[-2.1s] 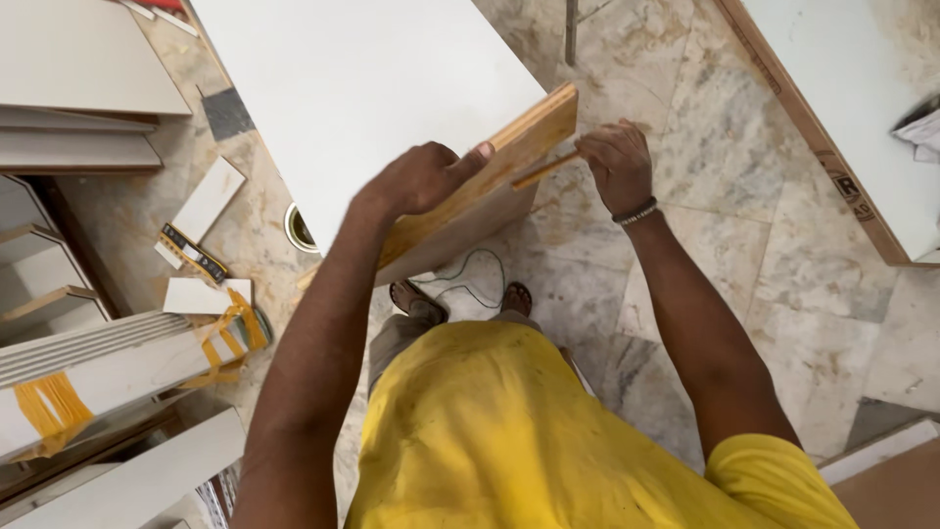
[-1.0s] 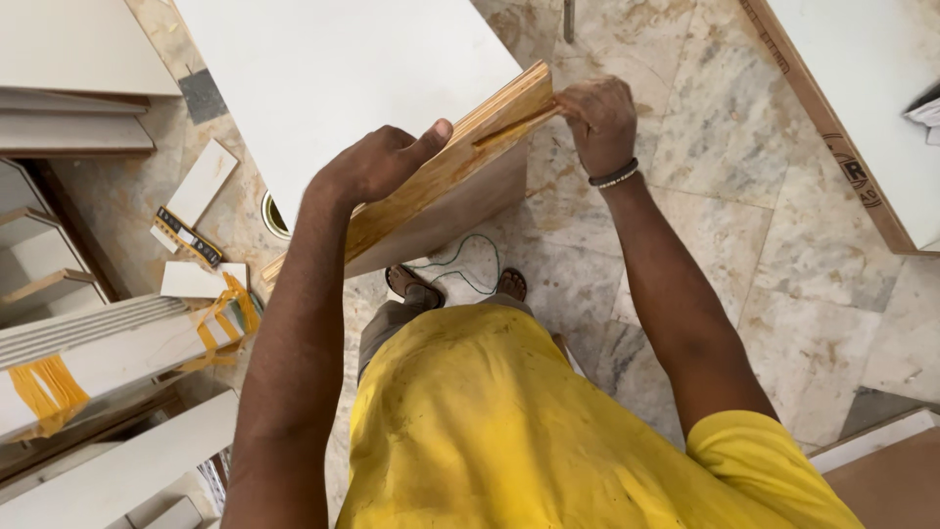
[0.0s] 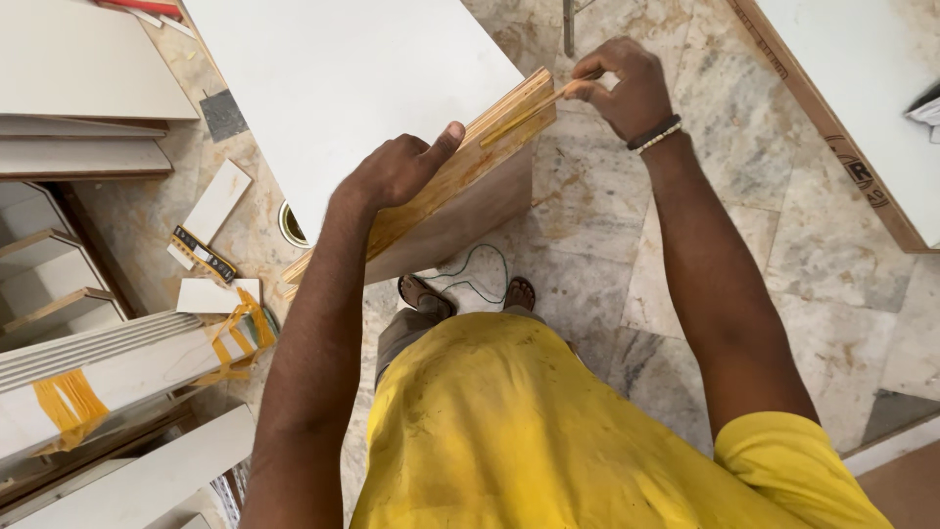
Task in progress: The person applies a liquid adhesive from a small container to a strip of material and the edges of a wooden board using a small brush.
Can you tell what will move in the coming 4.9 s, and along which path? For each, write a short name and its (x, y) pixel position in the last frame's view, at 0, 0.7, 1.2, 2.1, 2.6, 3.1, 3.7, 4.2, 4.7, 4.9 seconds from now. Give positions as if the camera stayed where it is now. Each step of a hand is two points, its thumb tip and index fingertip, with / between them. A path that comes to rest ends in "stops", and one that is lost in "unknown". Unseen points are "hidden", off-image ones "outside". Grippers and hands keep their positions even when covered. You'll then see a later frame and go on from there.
thin wooden glue stick (brush): (532, 113) (523, 96) (536, 84) (536, 127) (539, 164) (584, 265) (329, 270) (247, 201) (342, 277) (395, 308)
open tin of adhesive: (300, 222) (300, 222) (300, 222) (300, 222) (300, 222) (300, 222) (283, 147) (179, 178) (265, 281) (308, 323)
left hand: (459, 127)/(425, 174) (454, 118)/(418, 180) (456, 113)/(421, 172) (457, 110)/(418, 154) (363, 151)/(388, 195) (288, 187)/(283, 152) (344, 197)/(328, 133) (256, 236)/(216, 157) (349, 323)/(295, 240) (389, 352)/(335, 268)
right hand: (564, 93)/(580, 73) (558, 83)/(577, 69) (574, 66)/(590, 56) (539, 155)/(538, 155) (531, 198)/(524, 201) (555, 297)/(553, 296) (315, 301)/(334, 294) (258, 216)/(271, 202) (371, 278)/(373, 262) (432, 310)/(431, 295)

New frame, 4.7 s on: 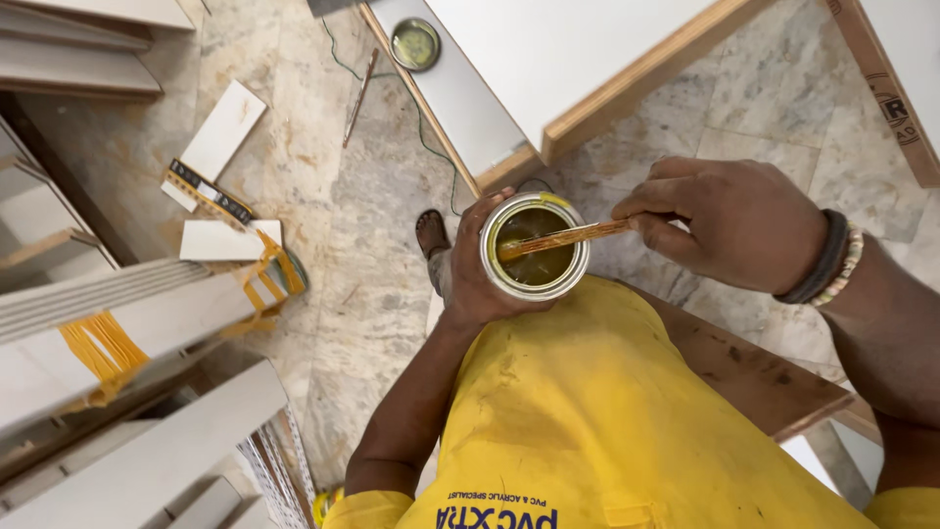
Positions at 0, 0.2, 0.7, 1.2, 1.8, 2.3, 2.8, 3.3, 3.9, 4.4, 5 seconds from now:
thin wooden glue stick (brush): (580, 234) (649, 261) (652, 246) (631, 237) (622, 228) (659, 210) (654, 39) (651, 58) outside (666, 9) (648, 26)
open tin of adhesive: (535, 247) (612, 282) (663, 289) (666, 293) (658, 270) (695, 244) (734, 222) (694, 217) (710, 220) (706, 222) (700, 217)
left hand: (563, 291)/(502, 198) (626, 316)/(567, 224) (654, 306)/(607, 225) (655, 306)/(605, 227) (635, 290)/(590, 215) (648, 272)/(605, 190) (661, 283)/(599, 190) (637, 283)/(576, 199) (649, 286)/(587, 202) (646, 285)/(587, 201) (638, 281)/(582, 197)
right hand: (639, 226)/(621, 209) (720, 253)/(697, 238) (716, 258)/(686, 247) (687, 252)/(657, 259) (668, 242)/(637, 243) (684, 238)/(652, 236) (637, 85)/(629, 70) (644, 86)/(642, 70) (657, 48)/(663, 30) (637, 64)/(637, 53) (627, 70)/(625, 59)

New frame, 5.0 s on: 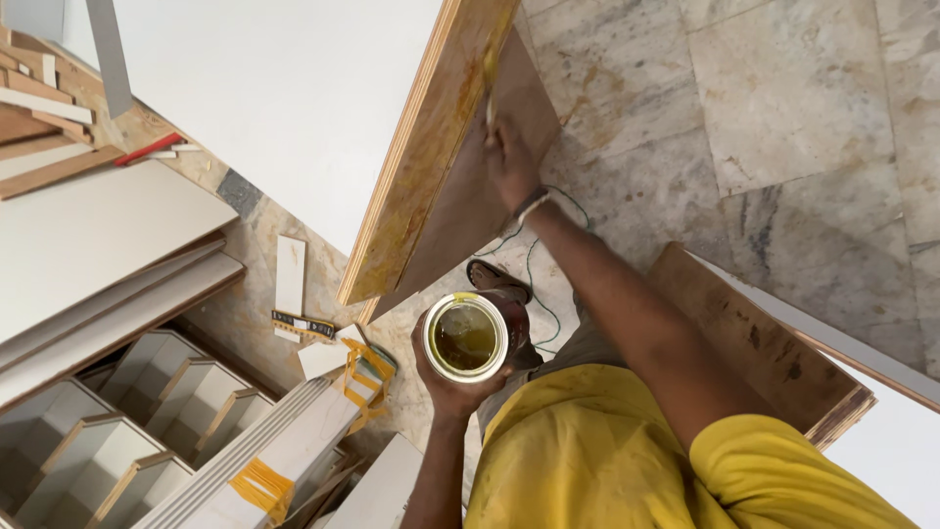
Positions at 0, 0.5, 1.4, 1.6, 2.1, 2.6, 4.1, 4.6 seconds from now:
thin wooden glue stick (brush): (489, 97) (504, 52) (458, 187) (455, 214) (482, 174) (557, 94) (423, 263) (418, 255)
open tin of adhesive: (466, 336) (465, 338) (451, 364) (446, 370) (438, 380) (422, 387) (377, 454) (374, 463)
left hand: (511, 367)/(439, 309) (509, 368)/(435, 311) (494, 397)/(423, 330) (487, 404)/(419, 335) (474, 419)/(416, 345) (462, 424)/(403, 357) (414, 490)/(359, 421) (413, 496)/(351, 433)
right hand: (492, 141)/(486, 133) (510, 108)/(503, 100) (472, 201)/(467, 190) (478, 224)/(468, 219) (490, 198)/(475, 201) (550, 124)/(554, 107) (437, 280)/(443, 277) (422, 289)/(427, 286)

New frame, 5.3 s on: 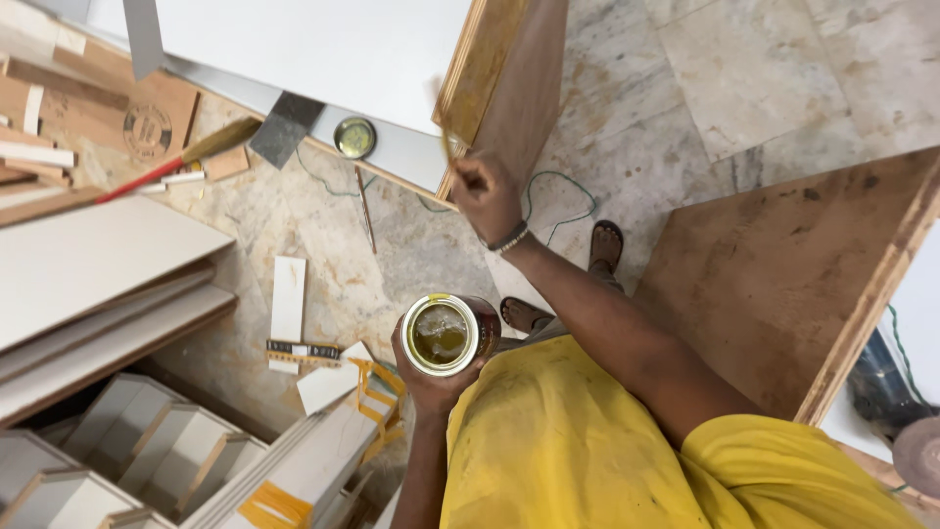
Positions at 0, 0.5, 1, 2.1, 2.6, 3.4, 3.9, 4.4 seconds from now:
thin wooden glue stick (brush): (445, 132) outside outside outside (489, 53) (465, 267) (377, 320) (323, 271)
open tin of adhesive: (442, 334) (454, 289) (519, 192) (517, 181) (492, 222) (395, 402) (304, 417) (241, 336)
left hand: (484, 360)/(420, 312) (492, 314)/(425, 273) (560, 221)/(475, 199) (563, 208)/(475, 194) (536, 249)/(453, 222) (446, 402)/(379, 386) (349, 417)/(294, 400) (276, 362)/(236, 311)
right hand: (455, 176)/(461, 166) (555, 35)/(561, 26) outside outside (503, 90)/(510, 83) (484, 285)/(477, 276) (393, 330)/(389, 321) (319, 318)/(325, 287)

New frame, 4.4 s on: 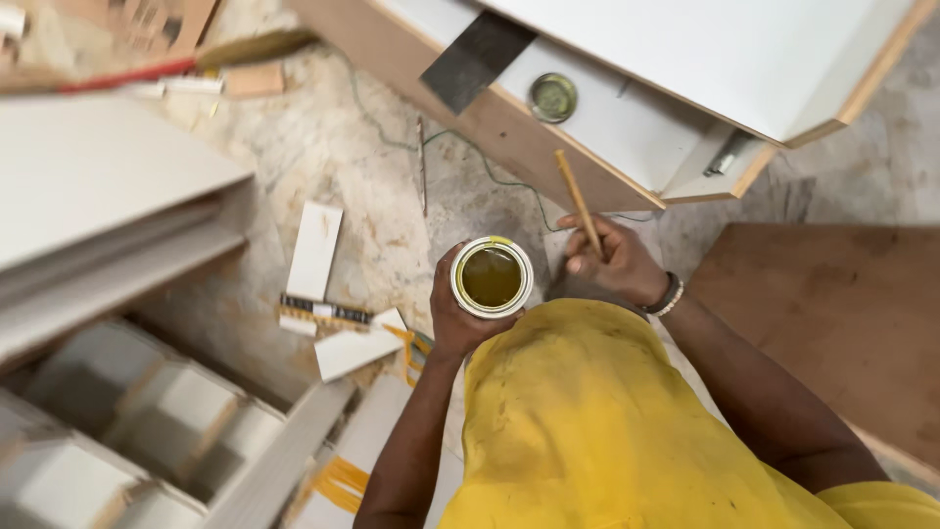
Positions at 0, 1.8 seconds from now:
thin wooden glue stick (brush): (580, 204) (598, 185)
open tin of adhesive: (492, 276) (622, 123)
left hand: (524, 312)/(468, 245) (421, 131)/(422, 133)
right hand: (574, 262)/(565, 226) (567, 200)/(568, 195)

